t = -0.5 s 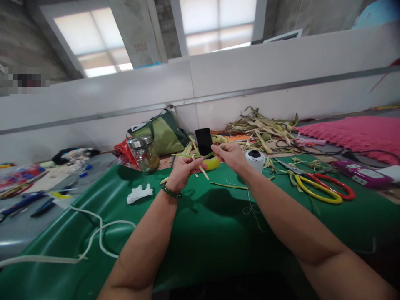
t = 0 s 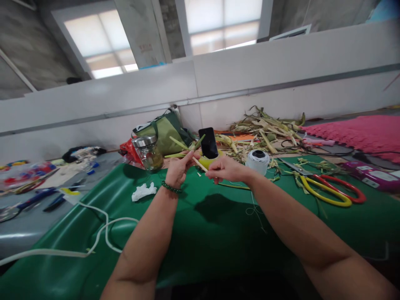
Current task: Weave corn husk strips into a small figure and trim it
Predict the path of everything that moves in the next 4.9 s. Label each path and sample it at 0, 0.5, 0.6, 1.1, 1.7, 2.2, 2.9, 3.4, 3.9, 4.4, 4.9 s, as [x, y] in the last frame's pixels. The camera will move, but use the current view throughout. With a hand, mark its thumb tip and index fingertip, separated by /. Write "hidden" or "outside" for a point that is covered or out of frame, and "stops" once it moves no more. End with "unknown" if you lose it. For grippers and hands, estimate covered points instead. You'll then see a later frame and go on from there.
woven corn husk strip figure: [192, 153] [204, 161] [202, 159] [203, 155] [207, 161] [211, 161] [214, 164] [208, 170] [201, 160] [203, 159] [204, 160]
left hand: [196, 149]/[193, 153] [211, 159]/[207, 161] [209, 157]/[205, 160] [208, 156]/[205, 154] [211, 161]/[211, 164] [222, 175]/[222, 179] [223, 175]/[219, 178] [210, 167]/[207, 170] [204, 156]/[202, 161] [205, 152]/[208, 161] [206, 153]/[209, 164]
right hand: [204, 176]/[214, 181] [207, 150]/[214, 159] [211, 148]/[216, 157] [214, 145]/[216, 143] [213, 147]/[220, 155] [208, 155]/[217, 161] [210, 151]/[216, 159] [217, 168]/[225, 173] [204, 160]/[208, 165] [211, 146]/[214, 158] [210, 146]/[216, 162]

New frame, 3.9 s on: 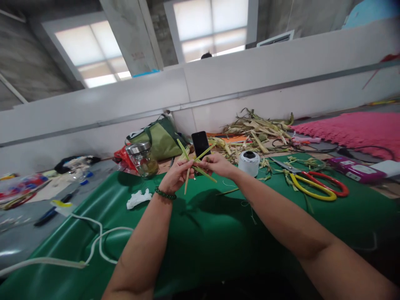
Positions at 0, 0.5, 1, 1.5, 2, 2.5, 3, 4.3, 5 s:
woven corn husk strip figure: [194, 163] [196, 162] [197, 164] [199, 166] [202, 170] [200, 167] [202, 149] [201, 165] [199, 165]
left hand: [196, 160]/[195, 165] [198, 156]/[201, 164] [199, 157]/[203, 167] [204, 167]/[199, 171] [206, 170]/[204, 173] [203, 164]/[204, 172] [175, 154]/[189, 149] [207, 165]/[203, 171] [205, 168]/[201, 177]
right hand: [197, 163]/[202, 168] [203, 150]/[207, 161] [202, 150]/[210, 165] [202, 172]/[211, 177] [201, 155]/[211, 166] [210, 147]/[210, 142] [212, 149]/[212, 154] [206, 144]/[211, 152] [195, 162]/[198, 162]

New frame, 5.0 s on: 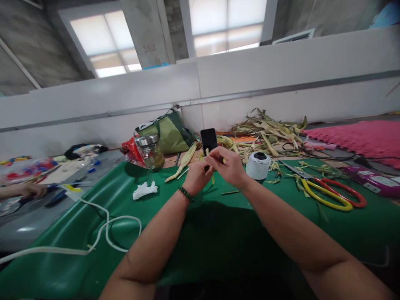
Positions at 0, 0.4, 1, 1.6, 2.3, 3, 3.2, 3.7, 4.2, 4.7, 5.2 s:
woven corn husk strip figure: [208, 163] [205, 159] [205, 157] [208, 158] [204, 158] [209, 156] [202, 154] [208, 158] [208, 158] [207, 160] [208, 155]
left hand: [213, 166]/[208, 175] [211, 159]/[209, 162] [204, 149]/[206, 159] [209, 160]/[213, 157] [209, 159]/[205, 158] [213, 161]/[209, 161] [204, 155]/[199, 154] [212, 164]/[208, 164] [212, 166]/[208, 166] [211, 163]/[206, 164] [209, 156]/[204, 162]
right hand: [205, 159]/[207, 158] [208, 159]/[206, 161] [207, 161]/[206, 162] [209, 159]/[210, 162] [201, 169]/[200, 173] [206, 152]/[212, 158] [206, 157]/[211, 157] [206, 156]/[205, 155] [207, 156]/[205, 160] [208, 160]/[207, 162] [213, 146]/[213, 152]

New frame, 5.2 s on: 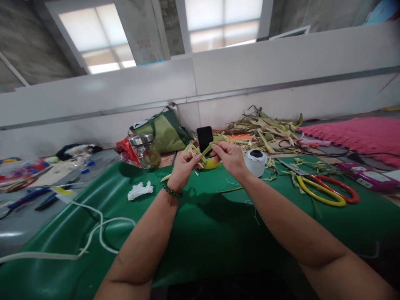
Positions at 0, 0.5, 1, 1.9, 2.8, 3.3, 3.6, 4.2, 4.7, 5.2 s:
woven corn husk strip figure: [204, 153] [202, 158] [202, 159] [203, 159] [209, 163] [205, 159] [205, 161] [195, 155] [197, 156] [199, 157]
left hand: [205, 154]/[200, 160] [205, 159]/[199, 167] [206, 160]/[197, 160] [211, 166]/[203, 144] [221, 176]/[216, 182] [213, 163]/[210, 167] [211, 162]/[208, 164] [198, 150]/[194, 155] [198, 150]/[193, 152] [203, 154]/[199, 157]
right hand: [209, 144]/[209, 151] [202, 156]/[210, 160] [202, 159]/[207, 163] [201, 159]/[202, 155] [207, 154]/[214, 160] [207, 156]/[214, 159] [211, 146]/[219, 155] [204, 168]/[209, 175] [208, 145]/[211, 159] [209, 151]/[212, 157]

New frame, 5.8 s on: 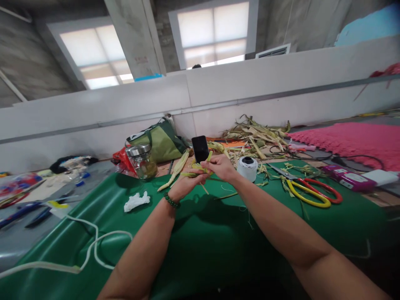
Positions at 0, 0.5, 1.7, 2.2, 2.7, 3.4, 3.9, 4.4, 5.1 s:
left hand: [211, 176]/[209, 177] [202, 167]/[199, 166] [207, 171]/[203, 179] [202, 161]/[202, 173] [201, 163]/[200, 171] [196, 160]/[197, 173] [198, 164]/[196, 175] [206, 171]/[203, 179] [211, 182]/[204, 187]
right hand: [198, 163]/[207, 173] [209, 150]/[210, 149] [199, 161]/[208, 170] [203, 158]/[208, 164] [200, 161]/[205, 169] [200, 178]/[207, 182] [200, 178]/[207, 184] [197, 160]/[203, 166] [198, 172]/[201, 177]

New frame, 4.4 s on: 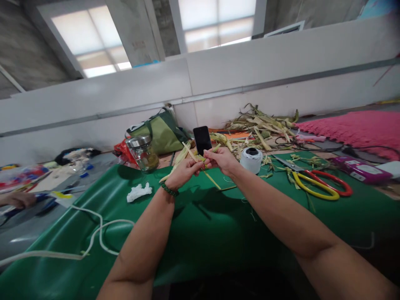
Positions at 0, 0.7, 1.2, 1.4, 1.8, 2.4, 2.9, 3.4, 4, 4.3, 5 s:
woven corn husk strip figure: [201, 164] [201, 166] [207, 155] [204, 157] [204, 161] [205, 165] [199, 159] [199, 162] [201, 163] [202, 165] [199, 163]
left hand: [207, 163]/[204, 170] [212, 173]/[205, 179] [183, 145]/[185, 150] [199, 152]/[202, 160] [201, 160]/[207, 158] [213, 161]/[208, 170] [203, 159]/[203, 159] [205, 163]/[198, 170] [204, 160]/[202, 167] [209, 168]/[204, 174] [200, 161]/[195, 158]
right hand: [198, 151]/[204, 157] [199, 164]/[203, 168] [212, 138]/[216, 146] [209, 140]/[213, 147] [206, 146]/[209, 151] [207, 141]/[210, 152] [198, 155]/[207, 162] [201, 170]/[208, 176] [203, 170]/[210, 176] [199, 158]/[204, 161] [202, 164]/[208, 170]

